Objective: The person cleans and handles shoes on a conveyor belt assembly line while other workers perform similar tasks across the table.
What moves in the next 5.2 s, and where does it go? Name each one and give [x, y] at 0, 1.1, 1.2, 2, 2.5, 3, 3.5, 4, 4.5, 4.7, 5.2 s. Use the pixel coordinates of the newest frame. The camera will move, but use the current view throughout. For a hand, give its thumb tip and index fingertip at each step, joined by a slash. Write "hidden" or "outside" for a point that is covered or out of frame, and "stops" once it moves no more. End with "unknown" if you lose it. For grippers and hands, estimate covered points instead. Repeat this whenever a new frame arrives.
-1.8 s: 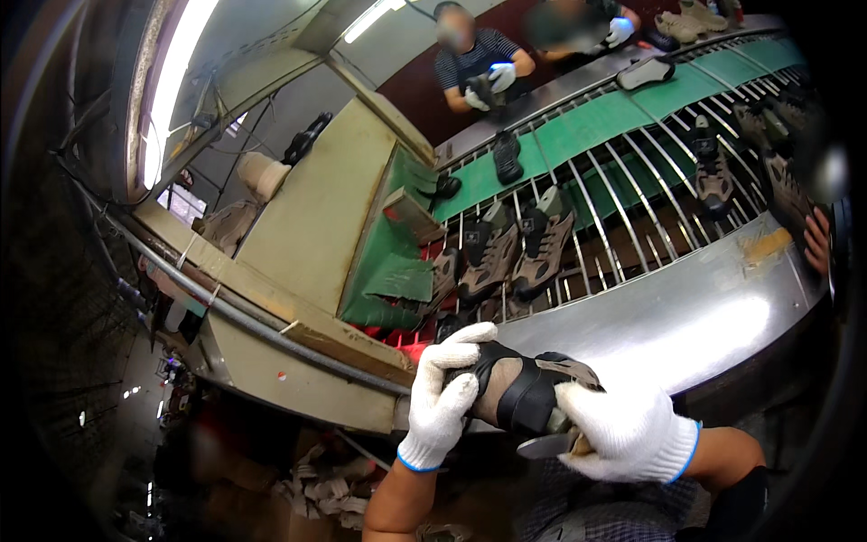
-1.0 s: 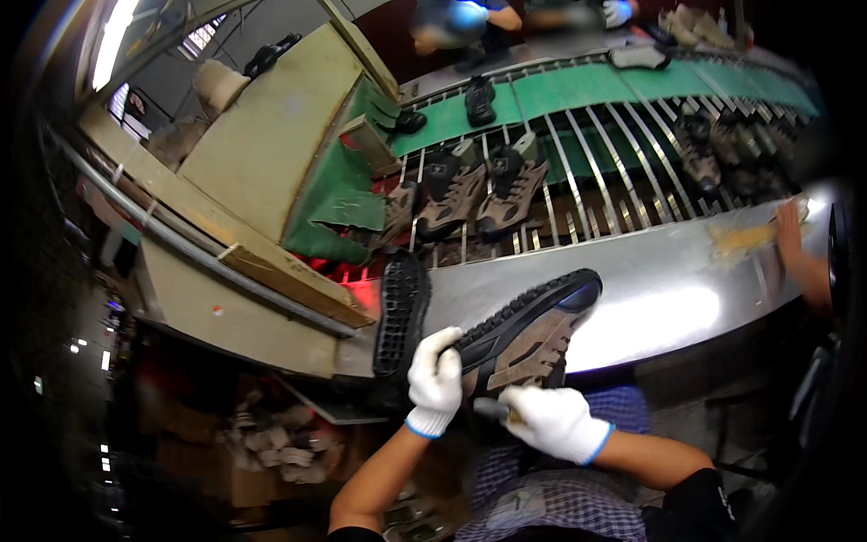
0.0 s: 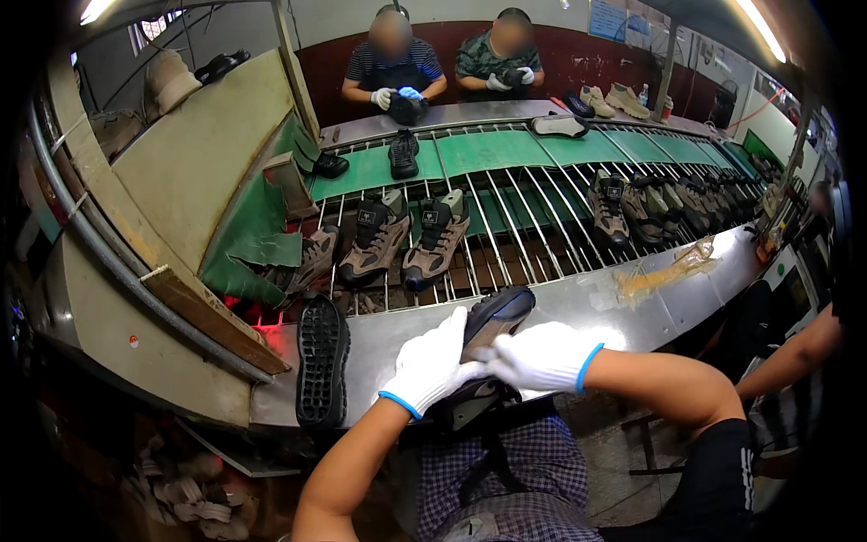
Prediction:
brown hiking shoe with black sole: [488, 346] [472, 357] [469, 359] [460, 347] [465, 349] [454, 352] [446, 364] [432, 309] [534, 343] [524, 367] [514, 299]
wooden-handled scraper knife: [499, 358] [514, 328] [504, 333] [455, 389] [452, 355] [509, 339] [557, 323] [596, 308] stops
left hand: [477, 366]/[456, 312] [494, 346]/[475, 299] [496, 347]/[480, 302] [439, 402]/[411, 334] [460, 379]/[433, 323] [444, 367]/[426, 324] [433, 429]/[385, 400] [430, 341]/[375, 297] [571, 396]/[569, 344] [561, 422]/[579, 385] [444, 387]/[425, 349]
right hand: [489, 363]/[511, 351] [509, 339]/[522, 332] [502, 341]/[520, 333] [468, 398]/[487, 382] [463, 359]/[486, 350] [442, 386]/[467, 376] [542, 324]/[538, 288] [469, 276]/[457, 243] [598, 332]/[595, 303] [592, 366]/[588, 345] [552, 306]/[519, 308]

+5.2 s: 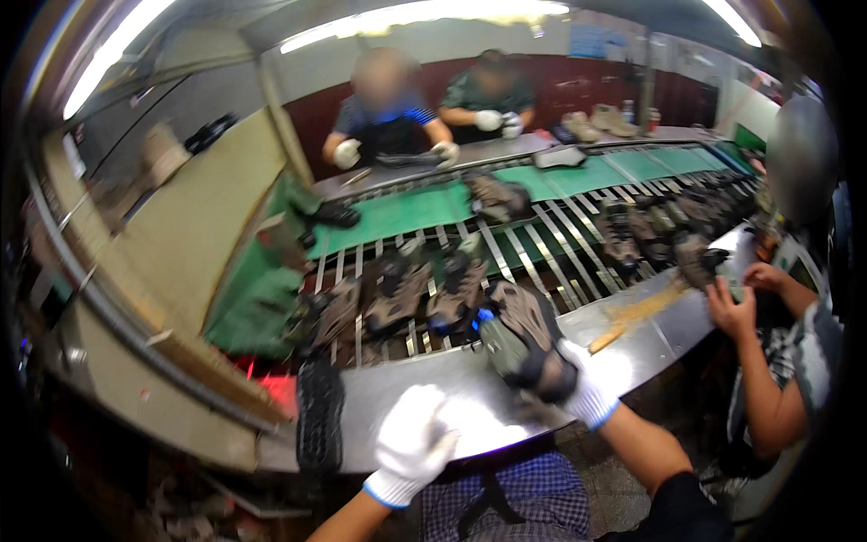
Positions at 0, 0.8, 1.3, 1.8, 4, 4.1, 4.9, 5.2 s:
brown hiking shoe with black sole: [526, 339] [538, 254] [538, 254] [538, 254] hidden hidden hidden hidden
black rubber outsole: [320, 413] [320, 413] [320, 413] [324, 443] [305, 417] stops
brown shoe upper with blue-marked toe: [458, 290] [466, 280] [448, 417] [508, 464] [449, 383] [450, 382] [469, 379] [468, 375]
brown and black hiking shoe: [616, 237] [616, 237] [616, 237] hidden [630, 208] [630, 199] [391, 250] [391, 250]
left hand: [464, 432]/[442, 398] [447, 329]/[430, 302] [384, 454]/[414, 450] [345, 404]/[328, 373] [458, 444]/[416, 411] [463, 447]/[423, 414] [488, 444]/[471, 406] [482, 431]/[453, 393]
right hand: [564, 342]/[531, 347] [508, 389]/[507, 382] [502, 429]/[491, 440] [533, 446]/[502, 457] [654, 231]/[650, 236] [653, 225]/[649, 231] [407, 291]/[412, 291] [521, 341]/[524, 316]

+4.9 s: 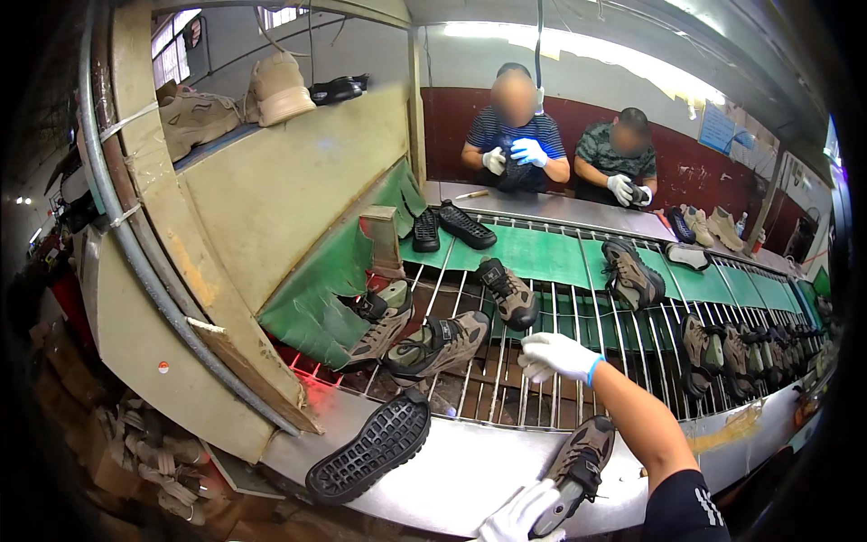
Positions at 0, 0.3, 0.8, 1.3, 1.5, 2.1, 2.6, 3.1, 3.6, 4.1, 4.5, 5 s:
black rubber outsole: [370, 447] [370, 447] [370, 447] [397, 485] [392, 490] outside outside outside outside outside outside [512, 536]
brown shoe upper with blue-marked toe: [574, 472] [573, 464] outside outside outside outside outside outside outside outside outside outside
left hand: [551, 530]/[553, 491] [551, 516]/[538, 471] [487, 504]/[494, 477] [435, 478]/[462, 455] [455, 507]/[484, 482] outside [528, 527]/[531, 525] [528, 533]/[521, 534] [544, 535]/[535, 541] outside outside outside/[539, 525]
right hand: [528, 349]/[526, 346] [619, 441]/[631, 417] [590, 535]/[538, 536] outside outside outside outside outside outside outside outside outside

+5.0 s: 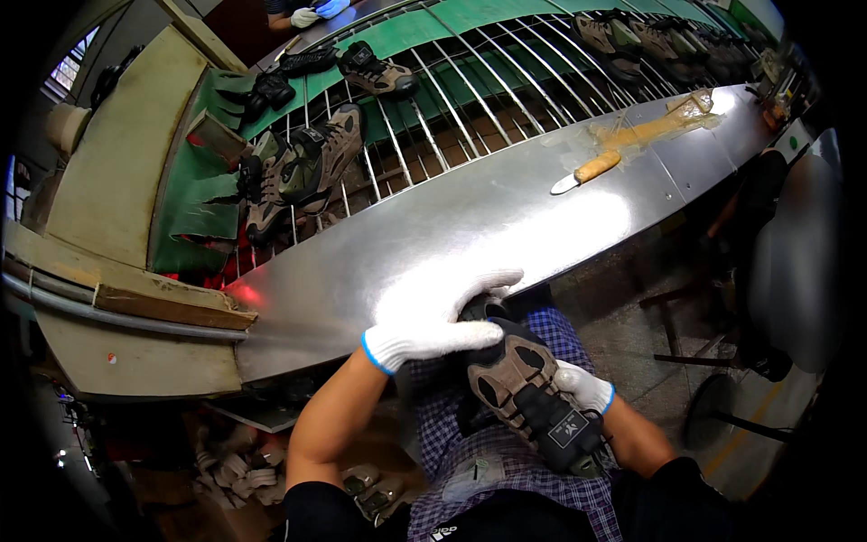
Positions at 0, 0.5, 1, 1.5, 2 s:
black rubber outsole: [485, 312] [466, 333] [475, 326] [483, 319] [530, 313]
brown shoe upper with blue-marked toe: [534, 397] [510, 413] [513, 410] [529, 391] [565, 396]
left hand: [496, 329]/[505, 285] [431, 360]/[435, 346] [438, 363]/[442, 345] [449, 365]/[478, 321] [500, 335]/[523, 292]
right hand: [550, 373]/[511, 372] [530, 393]/[487, 386] [533, 391]/[490, 388] [557, 378]/[507, 375] [601, 355]/[518, 387]

